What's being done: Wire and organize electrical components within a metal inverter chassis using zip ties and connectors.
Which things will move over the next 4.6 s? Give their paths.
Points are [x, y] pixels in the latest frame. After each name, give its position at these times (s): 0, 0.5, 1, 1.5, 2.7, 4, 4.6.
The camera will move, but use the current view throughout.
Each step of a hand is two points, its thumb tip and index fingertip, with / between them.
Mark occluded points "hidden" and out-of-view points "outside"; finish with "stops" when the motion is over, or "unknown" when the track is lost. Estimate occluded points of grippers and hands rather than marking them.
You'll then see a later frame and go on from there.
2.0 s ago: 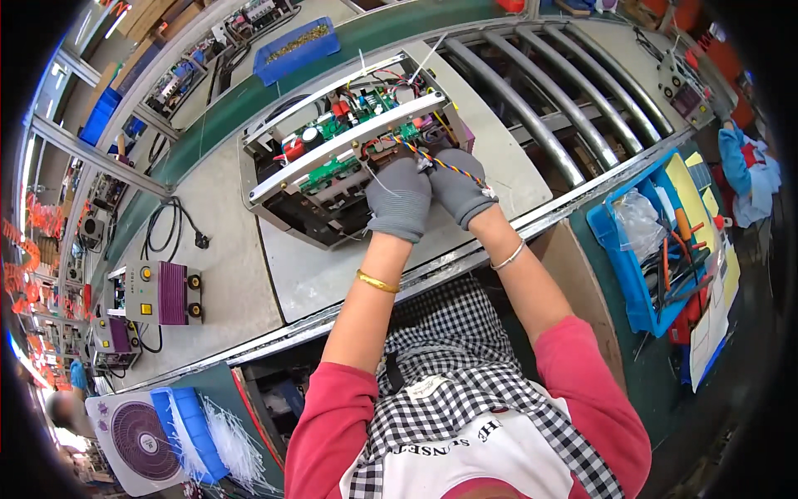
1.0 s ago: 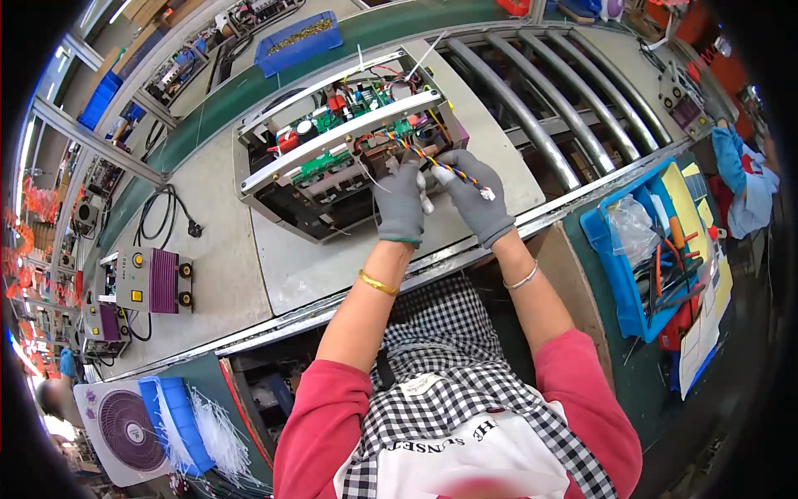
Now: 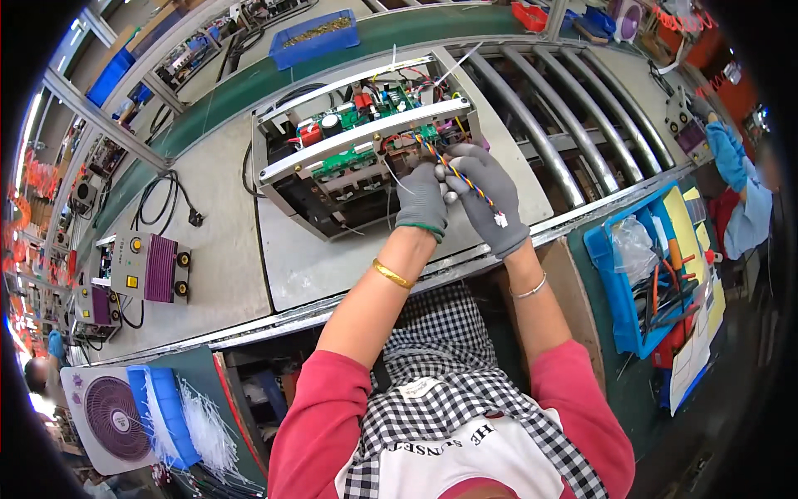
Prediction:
bunch of white zip ties: [444, 191] [448, 198] [449, 221] [446, 224] [418, 216] [423, 209] [383, 108]
twisted multicolor wire with white connector: [466, 180] [473, 178] [450, 182] [446, 184] [449, 153] [447, 152] [427, 131]
left hand: [439, 163]/[447, 174] [445, 170]/[456, 185] [472, 226]/[477, 205] [464, 233]/[474, 215] [425, 213]/[415, 180] [419, 216]/[419, 188] [394, 109]/[397, 83]
right hand: [455, 177]/[453, 167] [490, 181]/[476, 172] [486, 213]/[475, 229] [483, 213]/[457, 234] [446, 172]/[448, 167] [435, 175]/[435, 167] [434, 145]/[444, 132]

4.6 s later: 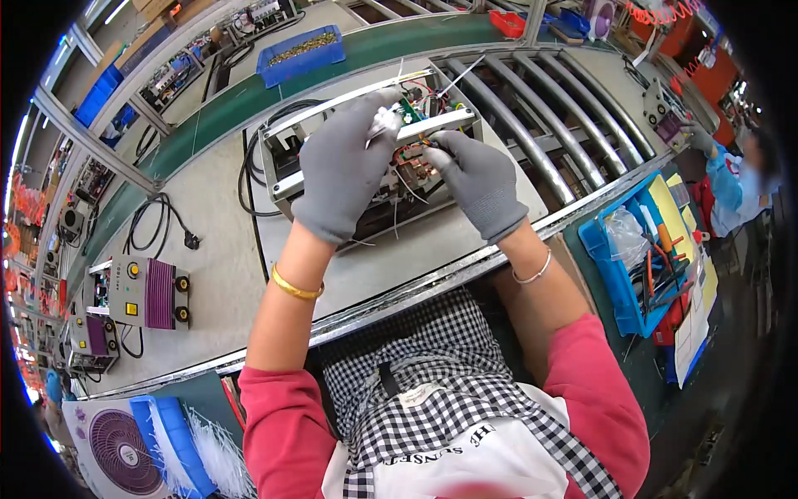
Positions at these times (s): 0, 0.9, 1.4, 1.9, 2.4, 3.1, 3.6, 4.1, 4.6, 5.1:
bunch of white zip ties: [385, 122] [417, 124] [430, 123] [418, 114] [412, 103] [407, 97] [406, 93] [397, 102] [408, 108] [399, 101]
white zip tie: hidden hidden hidden [429, 98] [465, 79] [439, 82] [415, 138] [417, 114] [422, 110] hidden
left hand: [397, 122]/[397, 97] [424, 144]/[425, 109] [419, 140]/[438, 99] [420, 139]/[433, 100] [418, 109]/[421, 90] [429, 113]/[410, 121] [419, 111]/[411, 116] [418, 121]/[408, 115] [418, 123]/[413, 117] [412, 113]/[413, 106]
right hand: [431, 156]/[440, 143] [443, 154]/[450, 139] [446, 141]/[455, 130] [446, 111]/[442, 93] [499, 44]/[498, 49] [452, 88]/[450, 86] [439, 153]/[429, 140] [433, 124]/[431, 101] [435, 119]/[433, 106] [438, 143]/[437, 135]

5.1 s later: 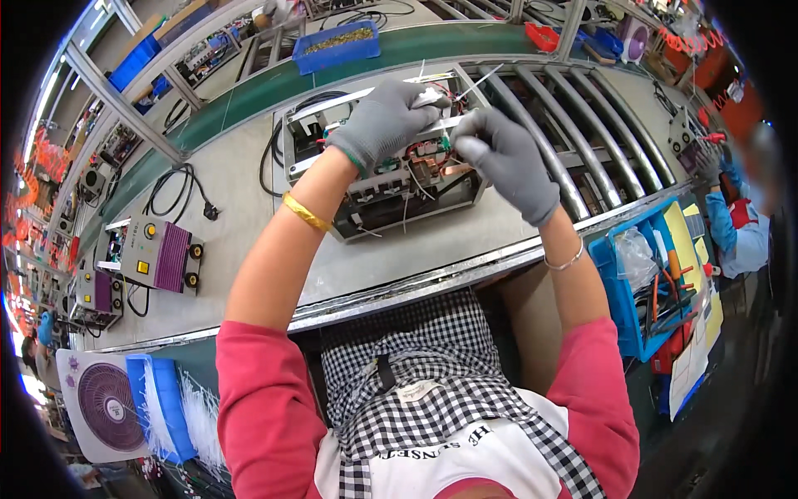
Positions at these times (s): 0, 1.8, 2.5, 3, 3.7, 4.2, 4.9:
open metal inverter chassis: [385, 152] [331, 173] [333, 170] stops
bunch of white zip ties: [430, 99] [354, 303] [245, 255] [328, 229] [329, 225] [317, 228] [326, 227]
left hand: [441, 111]/[443, 105] [370, 279]/[324, 233] [269, 244]/[236, 223] [343, 224]/[349, 240] [336, 221]/[332, 223] [322, 226]/[316, 226] [330, 227]/[320, 228]
right hand: [463, 142]/[462, 134] [398, 130]/[397, 119] [378, 238]/[388, 228] [350, 224]/[357, 233] [374, 216]/[378, 210] [367, 223]/[370, 216] [374, 224]/[375, 216]

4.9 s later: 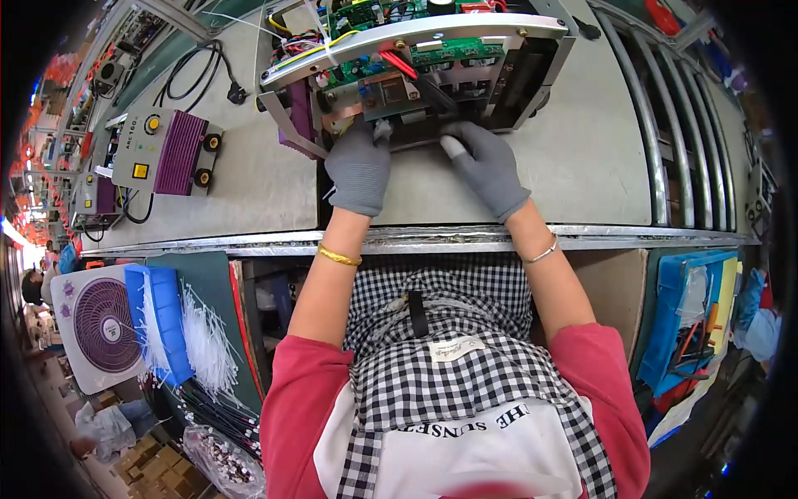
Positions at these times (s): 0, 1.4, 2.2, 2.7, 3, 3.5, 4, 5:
bunch of white zip ties: [382, 130] [393, 121] [375, 129] [374, 129] [379, 127] [399, 148] [403, 132] [405, 127]
white zip tie: hidden [397, 120] [446, 94] [439, 99] [433, 98] [437, 90] [435, 92] [436, 109]
left hand: [387, 130]/[373, 129] [401, 124]/[392, 114] [409, 127]/[397, 126] [408, 126]/[399, 126] [413, 125]/[401, 125] [420, 136]/[428, 148] [427, 118]/[426, 124] [430, 126]/[435, 133]
right hand: [448, 141]/[449, 132] [400, 136]/[408, 121] [477, 94]/[485, 85] [467, 100]/[474, 89] [461, 100]/[467, 89] [456, 95]/[462, 82] [460, 94]/[464, 80] [444, 129]/[448, 115]

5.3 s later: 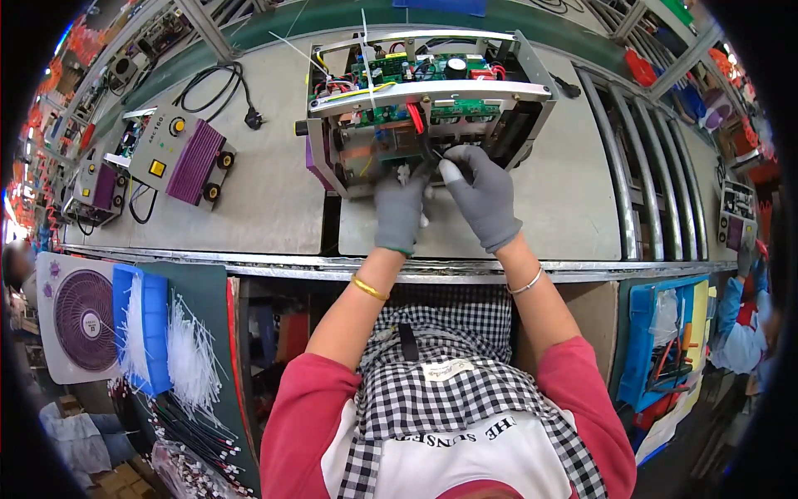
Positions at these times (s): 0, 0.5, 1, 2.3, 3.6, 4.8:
bunch of white zip ties: [404, 175] [410, 170] [409, 173] [416, 187] [383, 140] [357, 176]
white zip tie: [438, 155] [439, 154] [432, 180] [430, 169] [417, 174] [417, 174]
left hand: [425, 172]/[428, 177] [429, 161]/[425, 161] [425, 173]/[423, 176] [413, 161]/[418, 182] [423, 140]/[415, 148] [388, 169]/[398, 160]
right hand: [447, 166]/[452, 157] [451, 161]/[457, 152] [442, 168]/[447, 156] [444, 170]/[447, 161] [447, 135]/[465, 110] [482, 145]/[472, 139]

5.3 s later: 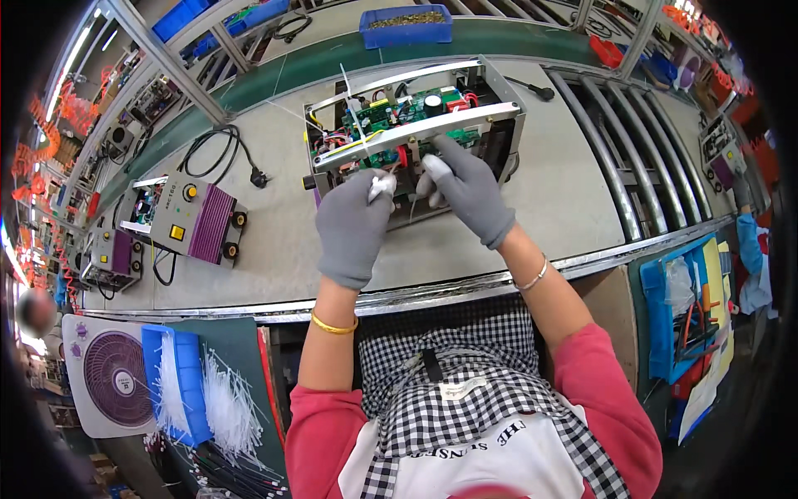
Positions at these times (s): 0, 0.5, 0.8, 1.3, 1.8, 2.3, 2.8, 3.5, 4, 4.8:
open metal inverter chassis: [411, 137] [411, 137] [411, 137] [411, 137] [411, 137] [411, 137] [411, 137] [429, 140] [554, 132] [643, 145]
grey pallet board: [463, 168] [463, 168] [463, 168] [463, 168] [463, 168] [463, 168] [463, 168] [463, 168] [597, 181] [635, 155]
bunch of white zip ties: [380, 186] [379, 179] [374, 172] [376, 172] [386, 181] [386, 185] [367, 204] [339, 232] [500, 209] [202, 265]
white zip tie: [421, 171] [418, 152] [425, 154] [415, 170] [420, 170] [429, 166] [387, 173] [408, 178] hidden hidden
left hand: [390, 182]/[386, 181] [398, 175]/[395, 178] [410, 165]/[416, 179] [406, 159]/[411, 180] [419, 168]/[422, 181] [412, 169]/[407, 188] [403, 178]/[405, 179] [366, 218]/[349, 199] [519, 217]/[511, 175] [212, 255]/[197, 253]
right hand: [433, 161]/[425, 148] [433, 149]/[428, 147] [446, 169]/[443, 159] [428, 180]/[432, 169] [430, 175]/[433, 166] [444, 182]/[444, 172] [392, 180]/[397, 173] [515, 164]/[523, 153] [570, 221]/[568, 210] [496, 253]/[493, 244]

